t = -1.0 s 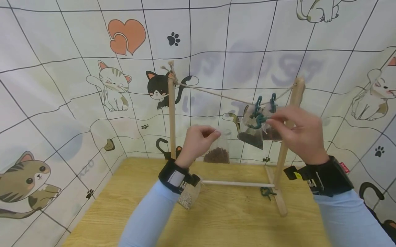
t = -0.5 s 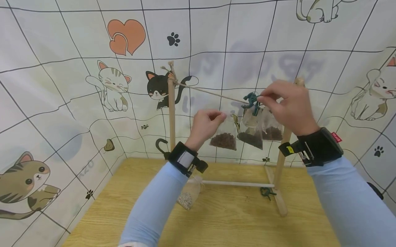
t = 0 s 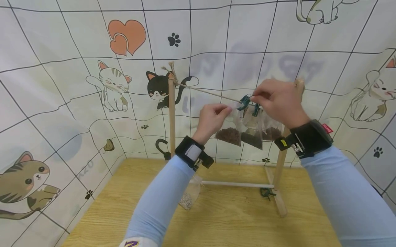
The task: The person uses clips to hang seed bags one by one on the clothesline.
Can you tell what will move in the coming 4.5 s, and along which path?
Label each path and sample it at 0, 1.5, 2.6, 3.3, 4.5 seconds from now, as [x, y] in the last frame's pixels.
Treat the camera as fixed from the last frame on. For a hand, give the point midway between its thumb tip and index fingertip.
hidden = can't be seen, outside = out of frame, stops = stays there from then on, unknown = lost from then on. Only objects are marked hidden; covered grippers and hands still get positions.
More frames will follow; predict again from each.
green plastic clip: [245, 102] [239, 106] stops
left hand: [234, 109] [235, 110] [210, 118] [198, 149] [202, 179]
right hand: [254, 98] [245, 108] [282, 111] [284, 153] [270, 187]

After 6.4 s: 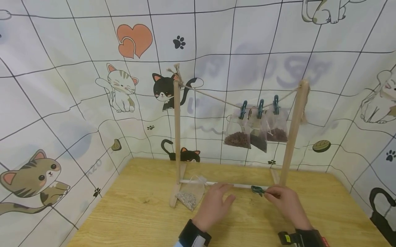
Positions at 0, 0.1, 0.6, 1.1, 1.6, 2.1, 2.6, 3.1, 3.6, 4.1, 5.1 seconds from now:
bag of pale seeds: [191, 194] [191, 194] [191, 194] [191, 194] [191, 194] [195, 194] [198, 193] [199, 193] [195, 195] [201, 190] [209, 151]
green plastic clip: [258, 191] [252, 191] [237, 197] [235, 192] [238, 194] [238, 196] [237, 199] [239, 198] [240, 197] [245, 188] [250, 133]
left hand: [237, 190] [236, 189] [234, 192] [232, 190] [236, 193] [209, 177] [200, 180] [201, 186] [199, 183] [203, 181] [212, 136]
right hand: [266, 195] [261, 195] [247, 200] [245, 195] [245, 195] [246, 196] [246, 199] [249, 199] [249, 198] [257, 190] [261, 134]

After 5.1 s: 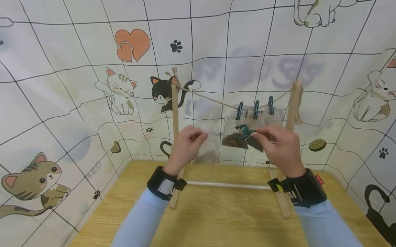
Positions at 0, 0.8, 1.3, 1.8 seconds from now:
bag of pale seeds: [207, 151] [208, 130] stops
green plastic clip: [244, 132] [229, 101] [221, 102] [217, 104]
left hand: [209, 137] [210, 113] [211, 107] [214, 109]
right hand: [256, 134] [242, 99] [231, 98] [225, 102]

